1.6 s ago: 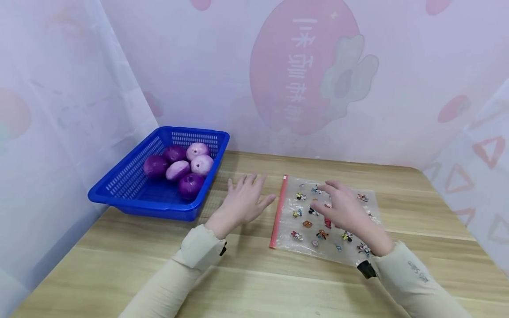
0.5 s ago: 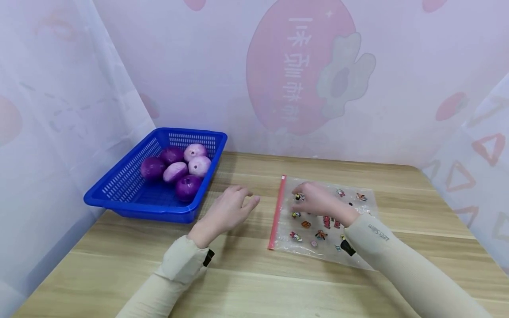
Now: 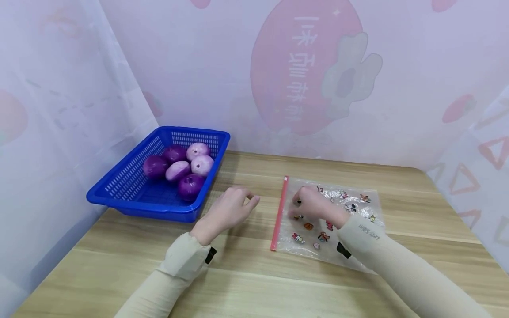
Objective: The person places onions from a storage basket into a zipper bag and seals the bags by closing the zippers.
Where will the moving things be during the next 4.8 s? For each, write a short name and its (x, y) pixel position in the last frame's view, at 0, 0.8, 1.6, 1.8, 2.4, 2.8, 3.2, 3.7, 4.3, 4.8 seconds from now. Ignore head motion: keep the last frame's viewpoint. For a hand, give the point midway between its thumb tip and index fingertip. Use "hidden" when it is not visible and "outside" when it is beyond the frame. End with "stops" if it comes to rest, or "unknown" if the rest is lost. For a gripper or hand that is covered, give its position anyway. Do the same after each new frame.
clear zipper bag with red zip and cartoon print: (327, 222) (328, 222) (329, 219) (330, 217) (323, 212) (322, 210) (323, 202) (315, 187) (312, 186) (310, 185)
left hand: (251, 199) (251, 199) (248, 201) (259, 202) (283, 192) (281, 190) (273, 184) (258, 177) (253, 173) (258, 170)
right hand: (285, 212) (274, 207) (282, 204) (283, 199) (286, 185) (294, 179) (308, 169) (329, 156) (339, 158) (331, 159)

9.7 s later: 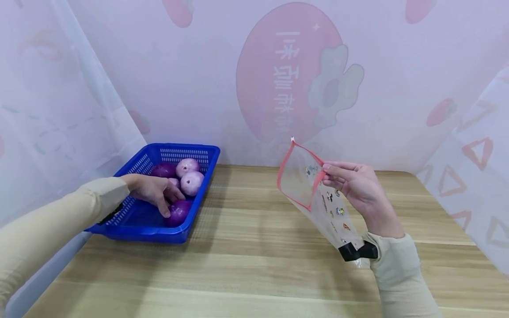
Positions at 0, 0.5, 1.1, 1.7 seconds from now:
left hand: (171, 207) (173, 204) (173, 208) (170, 194)

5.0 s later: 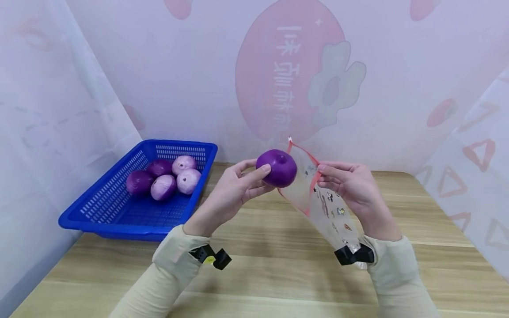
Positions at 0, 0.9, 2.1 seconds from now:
clear zipper bag with red zip and cartoon print: (321, 201) (313, 204) (326, 189)
purple onion with pale underside: (277, 169) (294, 197) (320, 187)
left hand: (261, 166) (265, 177) (224, 151)
right hand: (310, 168) (305, 170) (337, 157)

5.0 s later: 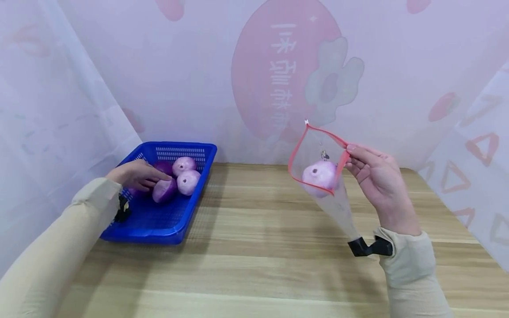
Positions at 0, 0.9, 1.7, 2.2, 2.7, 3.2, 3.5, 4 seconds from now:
pale lilac and purple onion: (165, 190) (168, 196) (175, 200) (176, 200) (179, 201) (177, 200) (175, 196) (171, 177)
left hand: (161, 178) (165, 192) (157, 188) (164, 192) (168, 195) (167, 193) (165, 190) (158, 173)

